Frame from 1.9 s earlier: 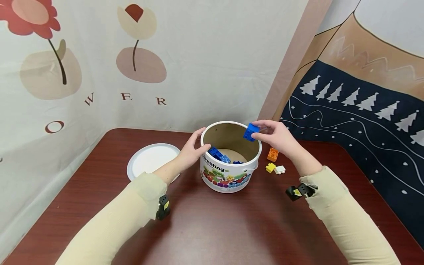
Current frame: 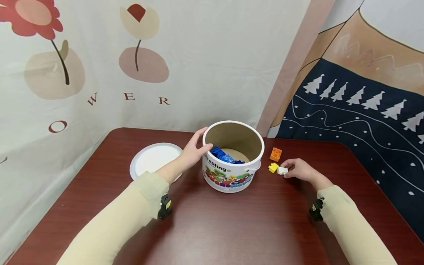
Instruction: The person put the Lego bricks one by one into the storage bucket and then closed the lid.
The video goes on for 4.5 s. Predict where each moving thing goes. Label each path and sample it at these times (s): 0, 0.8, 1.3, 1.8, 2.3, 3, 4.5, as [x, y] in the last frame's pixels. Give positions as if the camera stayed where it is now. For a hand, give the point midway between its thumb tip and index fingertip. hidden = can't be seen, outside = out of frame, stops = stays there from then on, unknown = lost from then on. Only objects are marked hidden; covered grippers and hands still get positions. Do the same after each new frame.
white Lego brick: [283, 171] [285, 154] [267, 136] [245, 135] hidden hidden hidden
right hand: [277, 174] [279, 156] [261, 138] [240, 137] [235, 135] [269, 141] [270, 171]

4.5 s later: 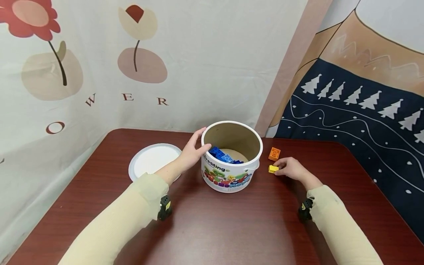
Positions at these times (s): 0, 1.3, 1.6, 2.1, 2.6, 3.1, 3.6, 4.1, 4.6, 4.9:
yellow Lego brick: [273, 169] [273, 146] [270, 136] [253, 133] [234, 143] hidden hidden hidden hidden hidden
right hand: [269, 171] [268, 147] [265, 137] [248, 135] [236, 129] [261, 124] [272, 140] [271, 152] stops

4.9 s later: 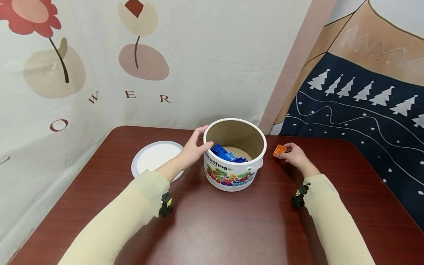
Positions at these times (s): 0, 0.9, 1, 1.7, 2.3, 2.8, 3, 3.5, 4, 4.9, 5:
orange Lego brick: [280, 152] [284, 142] [285, 141] [284, 129] [277, 122] [260, 122] [256, 125] [245, 132] [244, 158] stops
left hand: [205, 134] [204, 134] [204, 134] [204, 134] [204, 134] [204, 134] [204, 134] [204, 135] [199, 132] [121, 154] [124, 156]
right hand: [276, 151] [280, 142] [281, 140] [279, 128] [270, 121] [255, 121] [250, 124] [242, 130] [237, 125] [167, 153] [169, 157]

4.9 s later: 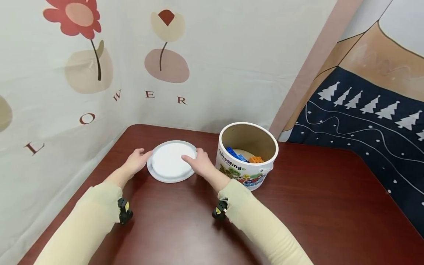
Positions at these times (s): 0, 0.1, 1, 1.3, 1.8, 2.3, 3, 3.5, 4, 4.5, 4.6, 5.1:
round white bucket lid: [172, 160] [173, 160] [165, 161] [161, 156] [164, 145] [178, 134] [227, 131] [246, 128] [253, 111] [252, 128] [251, 131] [249, 141]
left hand: [140, 150] [142, 152] [134, 153] [130, 147] [131, 135] [144, 124] [193, 121] [212, 120] [216, 116] [217, 120] [217, 123] [217, 133]
right hand: [184, 151] [185, 155] [186, 158] [183, 153] [187, 142] [203, 130] [254, 126] [271, 127] [279, 119] [276, 124] [275, 126] [271, 139]

